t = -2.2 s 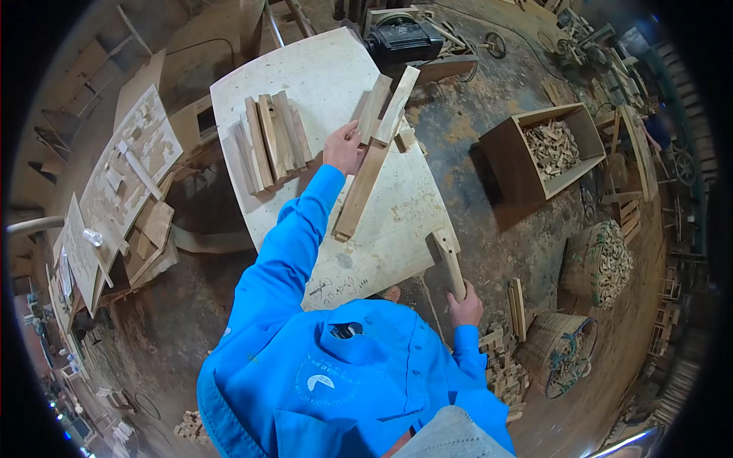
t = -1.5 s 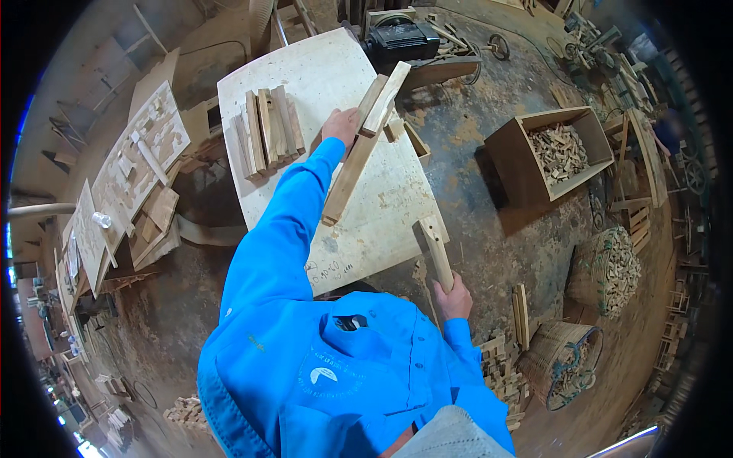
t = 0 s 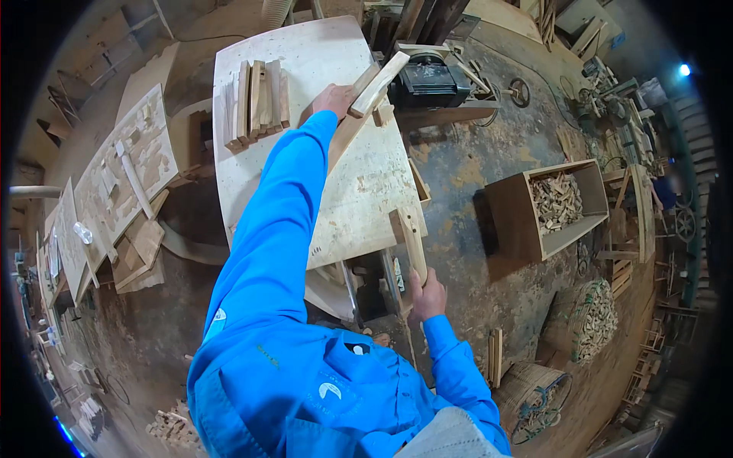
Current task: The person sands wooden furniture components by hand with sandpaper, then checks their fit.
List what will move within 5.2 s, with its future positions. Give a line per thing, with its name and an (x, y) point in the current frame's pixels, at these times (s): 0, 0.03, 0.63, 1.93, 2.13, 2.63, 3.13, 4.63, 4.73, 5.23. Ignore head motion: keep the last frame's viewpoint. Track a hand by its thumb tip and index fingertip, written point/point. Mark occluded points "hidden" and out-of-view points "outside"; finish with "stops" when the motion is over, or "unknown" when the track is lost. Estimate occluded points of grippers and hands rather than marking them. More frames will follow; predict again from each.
sliding plywood saw table with fence and handle: (321, 143) (320, 141) (320, 152) (331, 211) (331, 211) (328, 212) (329, 210) (316, 141) (315, 142) (316, 151)
short wooden strip: (361, 84) (361, 81) (364, 92) (371, 144) (368, 144) (378, 150) (381, 144) (364, 79) (362, 79) (364, 85)
left hand: (354, 94)/(352, 89) (353, 93)/(351, 87) (355, 104)/(354, 104) (358, 157)/(364, 165) (365, 165)/(361, 165) (370, 167)/(368, 153) (372, 154)/(367, 144) (357, 86)/(356, 85) (356, 87)/(355, 86) (358, 94)/(357, 93)
right hand: (413, 273)/(421, 273) (412, 270)/(420, 270) (416, 283)/(423, 283) (424, 341)/(430, 337) (426, 342)/(431, 339) (427, 345)/(432, 341) (424, 342)/(430, 338) (414, 273)/(421, 276) (413, 273)/(419, 277) (413, 282)/(422, 286)

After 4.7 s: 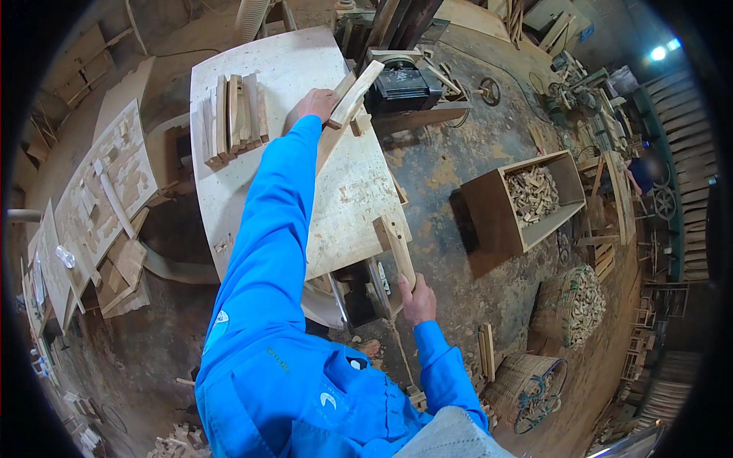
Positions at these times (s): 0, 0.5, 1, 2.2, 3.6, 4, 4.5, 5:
sliding plywood saw table with fence and handle: (298, 152) (300, 161) (314, 181) (314, 209) (297, 162) (306, 187) (312, 203) (309, 195)
short wooden strip: (342, 87) (345, 94) (362, 117) (363, 136) (345, 94) (350, 110) (356, 134) (361, 122)
left hand: (337, 96)/(335, 94) (339, 102)/(337, 101) (346, 128)/(344, 116) (350, 152)/(345, 147) (342, 102)/(336, 99) (346, 126)/(340, 114) (346, 141)/(340, 139) (354, 129)/(347, 129)
right hand: (403, 277)/(409, 281) (404, 286)/(412, 289) (412, 308)/(418, 308) (410, 338)/(418, 336) (405, 291)/(411, 293) (410, 314)/(415, 313) (409, 330)/(416, 329) (408, 329)/(415, 327)

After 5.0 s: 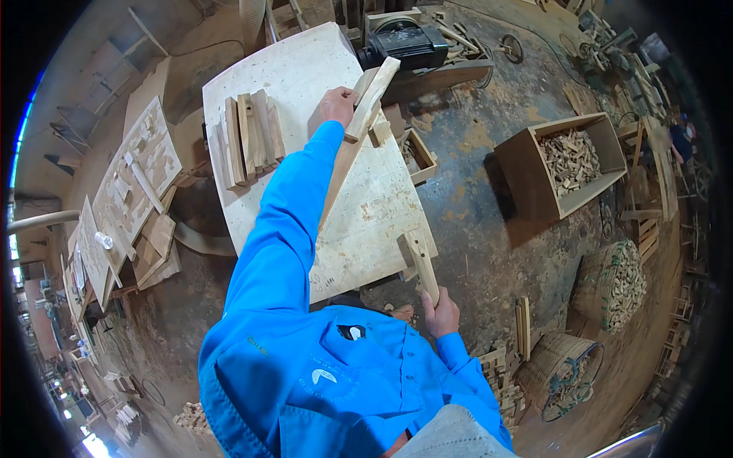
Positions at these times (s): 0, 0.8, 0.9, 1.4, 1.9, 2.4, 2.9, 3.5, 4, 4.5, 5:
sliding plywood saw table with fence and handle: (318, 160) (283, 103) (282, 105) (292, 129) (309, 162) (313, 164) (297, 133) (279, 103) (286, 127) (297, 193) (297, 193)
short wooden strip: (363, 85) (344, 53) (346, 53) (359, 65) (359, 89) (364, 85) (358, 69) (348, 52) (361, 66) (361, 94) (390, 199)
left hand: (356, 92)/(351, 94) (341, 56)/(338, 57) (342, 56)/(339, 58) (352, 72)/(351, 70) (348, 94)/(344, 95) (358, 91)/(354, 94) (353, 75)/(349, 78) (345, 53)/(341, 55) (359, 67)/(356, 68) (355, 97)/(353, 91) (386, 190)/(389, 187)
right hand: (425, 293)/(433, 291) (412, 239)/(423, 242) (414, 240)/(424, 243) (423, 265)/(432, 264) (427, 287)/(435, 286) (426, 298)/(435, 295) (423, 278)/(431, 275) (414, 241)/(424, 244) (427, 266)/(436, 266) (435, 290)/(449, 277) (401, 212)/(401, 190)

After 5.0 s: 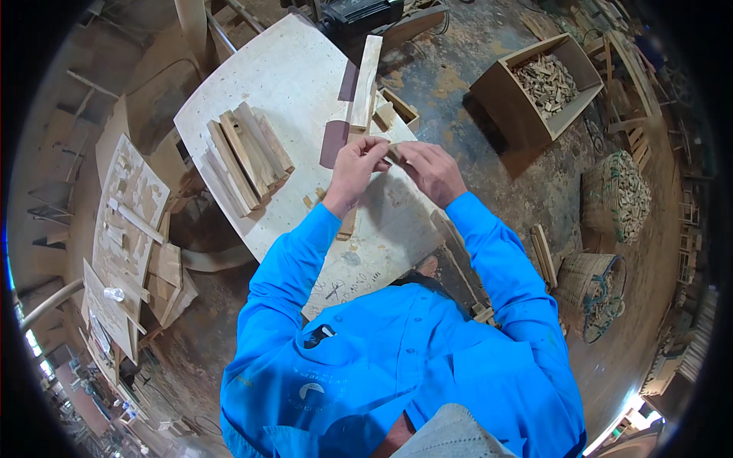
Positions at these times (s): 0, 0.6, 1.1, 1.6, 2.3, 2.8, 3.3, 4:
sliding plywood saw table with fence and handle: (312, 167) (312, 167) (312, 167) (312, 167) (348, 176) (345, 153) (286, 103) (249, 69)
short wooden strip: (391, 153) (405, 96) (403, 100) (394, 98) (371, 97) (363, 85) (332, 48) (307, 28)
left hand: (385, 145)/(386, 142) (382, 175)/(377, 162) (382, 173)/(377, 160) (378, 170)/(374, 158) (383, 124)/(366, 99) (372, 111)/(356, 90) (339, 71)/(326, 54) (314, 40)/(303, 27)
right hand: (405, 164)/(400, 141) (408, 92)/(410, 83) (407, 95)/(409, 87) (397, 102)/(407, 87) (469, 275)/(477, 253) (457, 271)/(462, 256) (435, 224)/(441, 212) (408, 173)/(417, 167)

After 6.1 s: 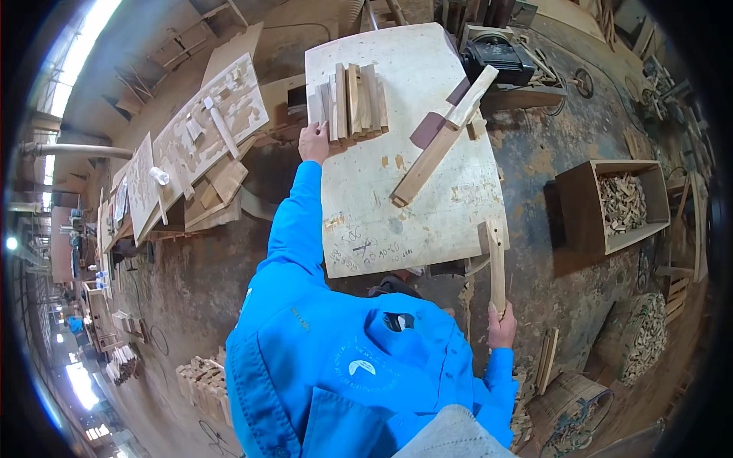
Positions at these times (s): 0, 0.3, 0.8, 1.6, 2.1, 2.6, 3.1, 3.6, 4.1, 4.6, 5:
sliding plywood saw table with fence and handle: (403, 152) (403, 153) (402, 153) (409, 151) (408, 147) (407, 132) (404, 109) (404, 116) (408, 143) (407, 159) (409, 163)
long pale wooden strip: (315, 111) (315, 117) (356, 91) (459, 97) (458, 96) (459, 81) (442, 57) (442, 61) (451, 88) (446, 120) (463, 114)
left hand: (325, 122)/(317, 122) (320, 124)/(320, 127) (351, 110)/(355, 100) (448, 105)/(447, 100) (446, 104)/(443, 97) (441, 89)/(436, 84) (437, 69)/(432, 66) (441, 73)/(437, 69) (455, 101)/(456, 95) (438, 126)/(431, 124) (446, 122)/(441, 118)
right hand: (491, 305)/(497, 299) (493, 305)/(499, 299) (493, 298)/(504, 292) (489, 295)/(501, 293) (483, 293)/(493, 292) (481, 278)/(490, 278) (481, 247)/(492, 247) (486, 250)/(496, 255) (496, 286)/(502, 288) (485, 304)/(493, 302) (482, 308)/(491, 307)

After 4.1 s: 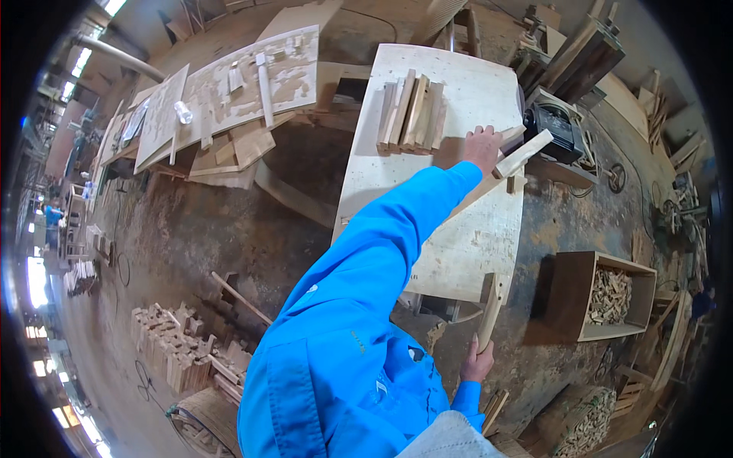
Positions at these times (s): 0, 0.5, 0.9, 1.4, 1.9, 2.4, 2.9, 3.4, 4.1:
sliding plywood saw table with fence and handle: (436, 172) (431, 188) (432, 193) (433, 182) (438, 152) (441, 135) (440, 154) (439, 179) (436, 193)
long pale wooden strip: (504, 139) (478, 161) (490, 157) (494, 145) (496, 120) (496, 103) (497, 120) (502, 140) (494, 153)
left hand: (497, 148)/(498, 143) (472, 167)/(465, 162) (480, 166)/(477, 160) (487, 153)/(480, 146) (494, 126)/(486, 119) (494, 107)/(488, 102) (494, 125)/(490, 117) (492, 141)/(493, 131) (486, 157)/(481, 156)
right hand: (476, 336)/(479, 339) (459, 350)/(467, 350) (456, 353)/(464, 353) (455, 346)/(464, 348) (465, 319)/(473, 321) (476, 295)/(483, 298) (472, 315)/(478, 319) (462, 341)/(470, 341) (453, 354)/(461, 356)

